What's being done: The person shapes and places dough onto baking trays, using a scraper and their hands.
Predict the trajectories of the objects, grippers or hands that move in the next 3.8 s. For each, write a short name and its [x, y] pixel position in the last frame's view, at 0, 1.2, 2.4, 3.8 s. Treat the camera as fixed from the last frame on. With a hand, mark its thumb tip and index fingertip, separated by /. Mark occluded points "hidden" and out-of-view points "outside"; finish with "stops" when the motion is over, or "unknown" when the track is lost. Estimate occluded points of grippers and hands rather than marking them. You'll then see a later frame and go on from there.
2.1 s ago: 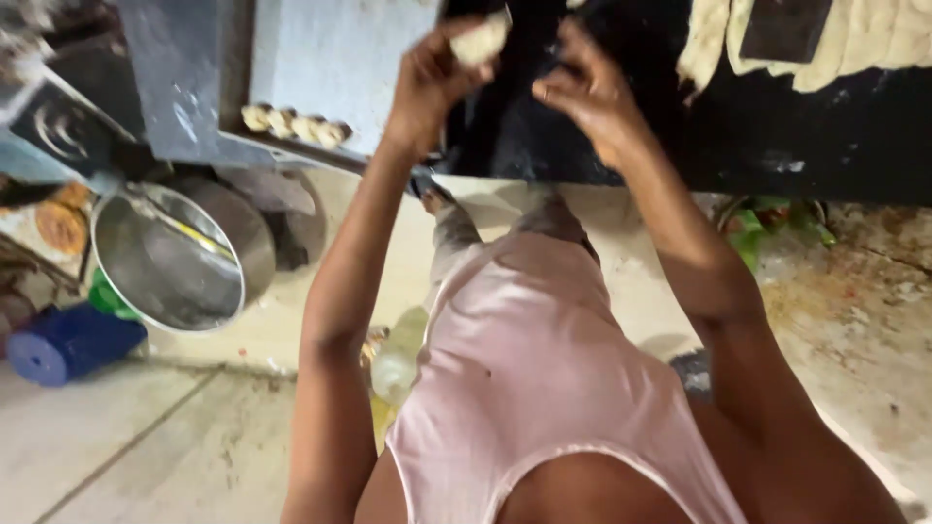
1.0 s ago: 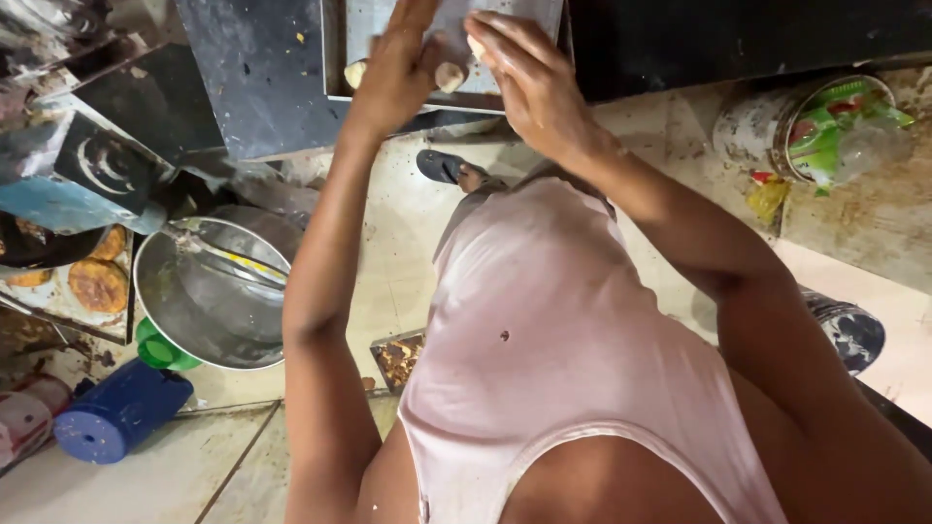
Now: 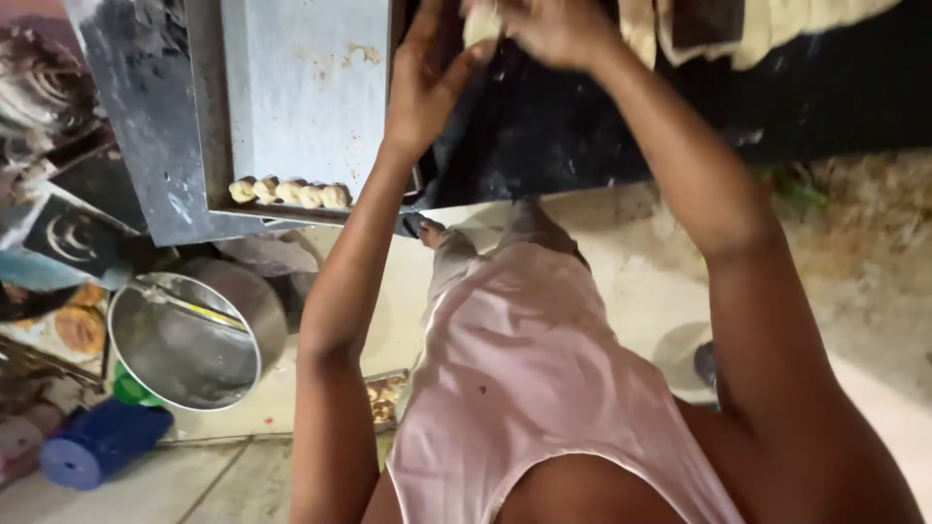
small dough piece: [482, 25] [413, 107] [341, 187] [389, 234]
left hand: [471, 41]/[450, 2] [418, 105]/[403, 76] [316, 178]/[322, 149] [554, 145]/[559, 124]

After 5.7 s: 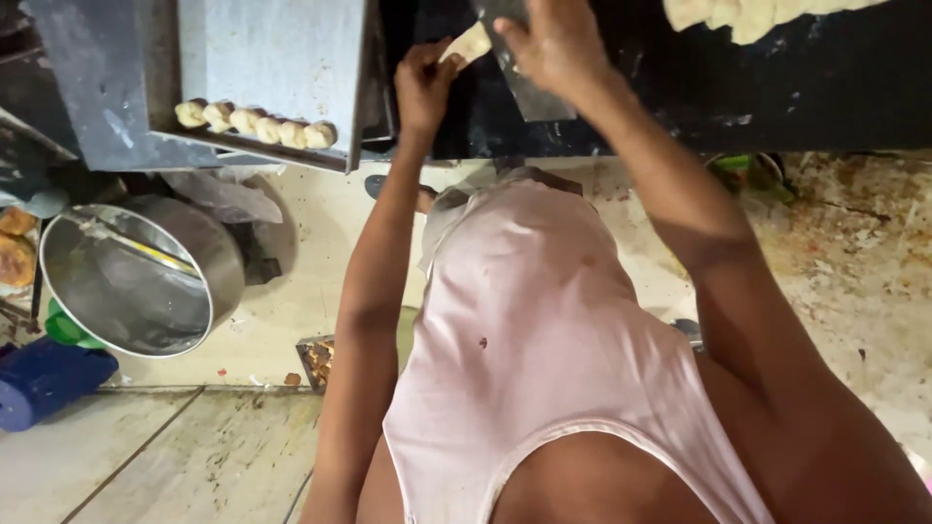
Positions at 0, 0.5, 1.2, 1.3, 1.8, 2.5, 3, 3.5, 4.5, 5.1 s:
small dough piece: hidden [461, 85] [443, 84] [429, 79] [697, 85] [765, 190] [550, 121] [391, 147] hidden [337, 209]
long dough strip: [488, 35] [575, 14] stops
flat metal dough scraper: hidden [530, 78] [590, 52] [596, 32] hidden hidden hidden [687, 39] stops
left hand: [459, 61]/[448, 45] [461, 87]/[452, 73] [444, 90]/[440, 74] [432, 81]/[429, 67] [657, 84]/[667, 12] [718, 195]/[743, 160] [516, 125]/[518, 104] [388, 134]/[406, 110] [357, 155]/[350, 133] [455, 62]/[460, 34]

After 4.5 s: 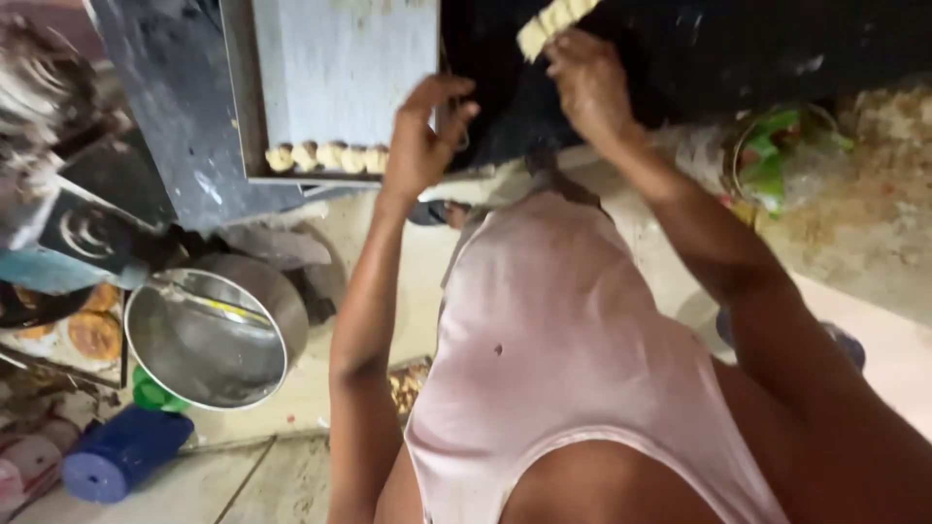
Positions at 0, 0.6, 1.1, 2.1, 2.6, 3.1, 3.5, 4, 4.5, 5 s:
small dough piece: hidden [531, 23] [504, 67] outside outside [486, 12] [438, 85] [322, 111] stops
small dough piece: hidden hidden hidden hidden hidden hidden [599, 4] [599, 4] [534, 17] outside
left hand: [471, 108]/[464, 89] [535, 25]/[537, 1] [508, 57]/[505, 46] outside outside [483, 28]/outside [417, 83]/[420, 55] [311, 147]/[296, 131] [471, 59]/[464, 16] [536, 12]/outside
right hand: [559, 65]/[546, 46] outside outside [539, 12]/outside outside [516, 34]/[504, 21] [442, 105]/[409, 80] [339, 47]/[342, 57] [530, 26]/outside outside

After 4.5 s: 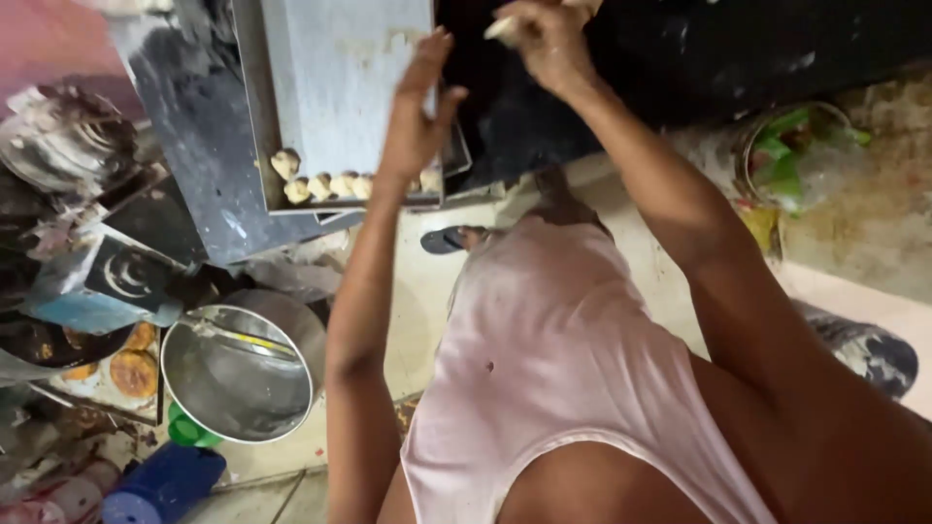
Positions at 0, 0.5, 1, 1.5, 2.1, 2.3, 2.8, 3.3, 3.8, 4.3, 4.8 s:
small dough piece: [502, 28] [504, 1] outside [472, 23] [344, 168] [356, 164] [379, 156] [349, 150] stops
small dough piece: hidden hidden hidden hidden [485, 123] [485, 123] [513, 100] [530, 85] [554, 69] [540, 83] [506, 94]
left hand: [445, 73]/[434, 33] [504, 22]/[506, 6] [512, 7]/outside [461, 47]/[458, 17] [353, 165]/[351, 137] [320, 141]/[318, 122] [379, 164]/[365, 145] [528, 21]/outside [551, 14]/[556, 1] [508, 46]/[508, 37] [491, 84]/[496, 53]
right hand: [499, 36]/[493, 7] [511, 3]/outside outside [485, 53]/[472, 37] [367, 173]/[334, 132] [373, 125]/[364, 113] [526, 83]/[508, 78] [543, 5]/outside [561, 3]/outside [531, 52]/[516, 22] [496, 81]/[491, 52]

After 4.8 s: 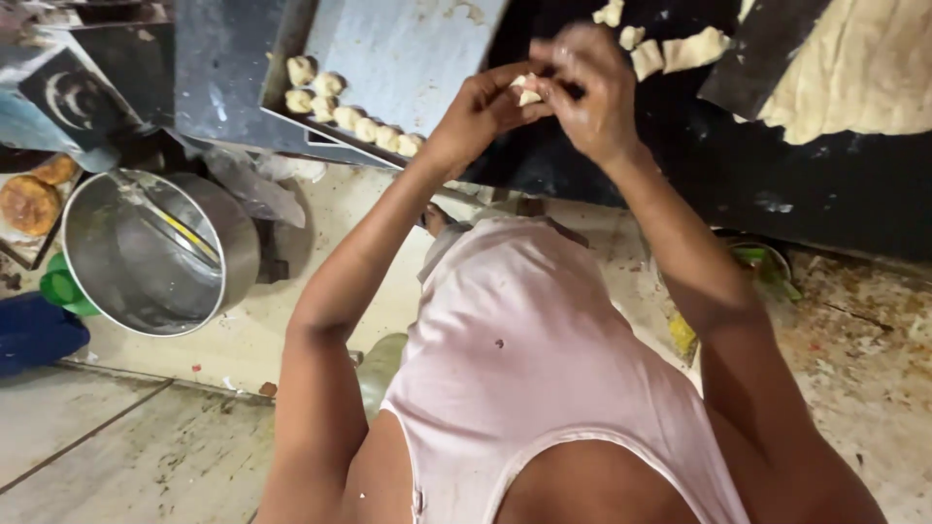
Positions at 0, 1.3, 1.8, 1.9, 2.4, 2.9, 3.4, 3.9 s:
small dough piece: [527, 90] [418, 87] stops
small dough piece: [647, 58] hidden [582, 35] [597, 50] [606, 52] [582, 76] [513, 77] [504, 111]
left hand: [521, 88]/[538, 64] [537, 88]/[550, 40] [561, 36]/[566, 34] [578, 57]/[575, 47] [580, 71]/[602, 47] [559, 88]/[559, 80] [514, 84]/[516, 62] [493, 123]/[512, 91]

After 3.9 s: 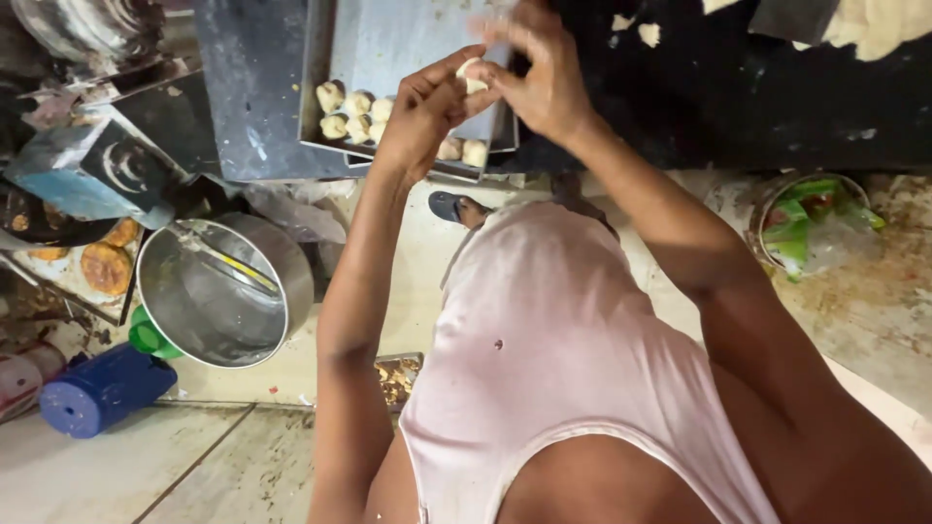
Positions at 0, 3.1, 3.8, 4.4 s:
small dough piece: [473, 74] [417, 81] stops
small dough piece: hidden outside [599, 2] [555, 22]
left hand: [467, 89]/[480, 50] outside [599, 17]/outside [550, 33]/outside
right hand: [468, 82]/[475, 46] outside outside [564, 52]/[563, 22]

